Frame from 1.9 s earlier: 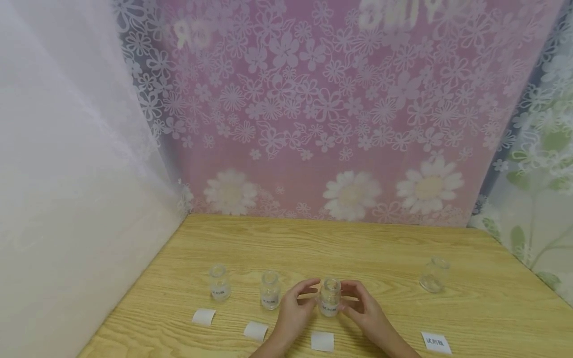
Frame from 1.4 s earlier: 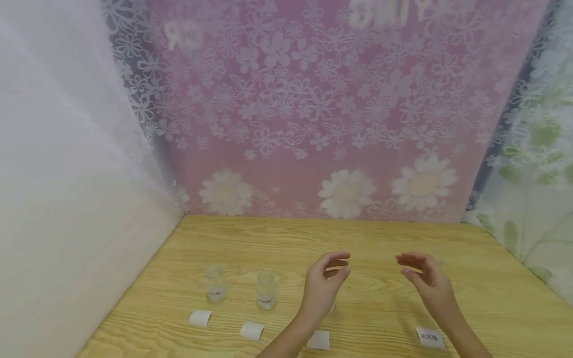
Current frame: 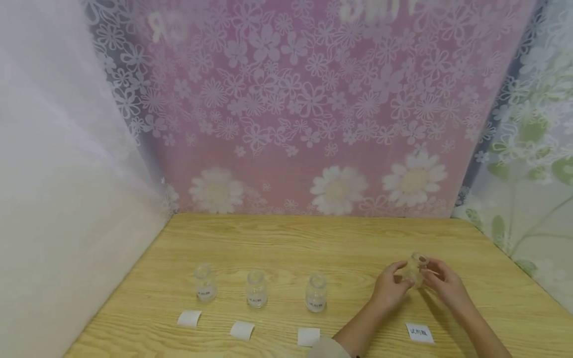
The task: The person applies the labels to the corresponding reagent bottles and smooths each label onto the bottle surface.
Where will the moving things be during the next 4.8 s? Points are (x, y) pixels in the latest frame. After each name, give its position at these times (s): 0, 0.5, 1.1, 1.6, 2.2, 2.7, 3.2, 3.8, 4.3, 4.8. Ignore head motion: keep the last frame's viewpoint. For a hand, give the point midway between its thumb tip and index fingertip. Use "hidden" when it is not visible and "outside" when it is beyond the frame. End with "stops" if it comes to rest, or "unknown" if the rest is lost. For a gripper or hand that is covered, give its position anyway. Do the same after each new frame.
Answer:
small clear glass reagent bottle: (413, 270) (405, 277) (398, 285) (389, 290) (380, 294) stops
white sticker label with handwriting: (420, 332) (420, 332) (420, 332) (420, 332) (420, 332) (420, 332) (420, 332) (420, 334) (412, 336) (387, 339)
left hand: (415, 271) (408, 273) (401, 279) (393, 282) (385, 287) (381, 289) (398, 312) (419, 331) (409, 333) (386, 337)
right hand: (426, 262) (417, 270) (408, 277) (401, 280) (393, 285) (390, 287) (420, 304) (432, 328) (422, 330) (397, 337)

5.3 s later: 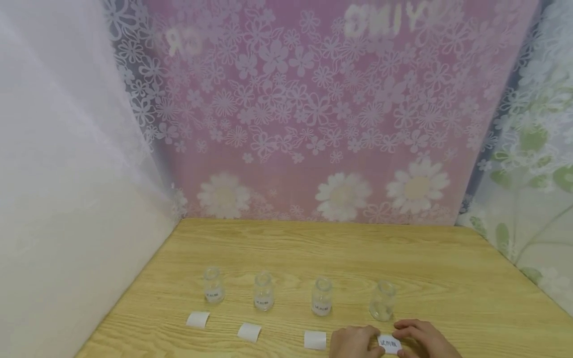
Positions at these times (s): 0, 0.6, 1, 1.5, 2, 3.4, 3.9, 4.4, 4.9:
white sticker label with handwriting: (389, 344) (389, 342) (390, 342) (394, 338) (395, 340) (396, 323) (409, 314) stops
white label backing paper: hidden hidden hidden hidden hidden (384, 324) (388, 332) (391, 357) outside
left hand: (389, 342) (389, 340) (389, 335) (391, 334) (394, 336) (379, 316) (382, 324) (383, 346) (379, 341)
right hand: (399, 341) (398, 338) (398, 331) (399, 323) (399, 325) (411, 319) (425, 312) stops

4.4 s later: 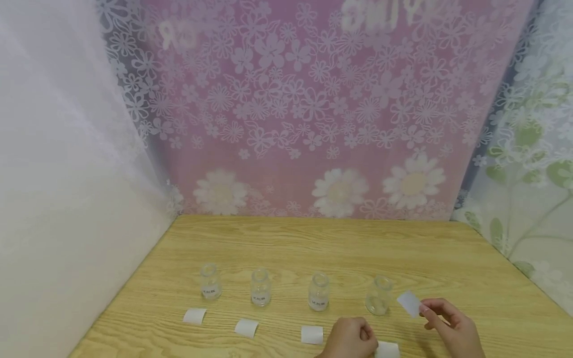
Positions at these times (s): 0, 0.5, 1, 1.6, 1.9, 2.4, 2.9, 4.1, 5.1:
white sticker label with handwriting: (410, 304) (407, 305) (398, 311) (390, 325) (390, 324) (392, 322) (388, 317) (384, 309) (383, 306)
left hand: (379, 339) (376, 335) (387, 323) (396, 325) (396, 324) (395, 322) (386, 312) (381, 305) (381, 303)
right hand: (424, 303) (421, 303) (414, 310) (400, 322) (399, 320) (400, 316) (401, 312) (397, 306) (396, 303)

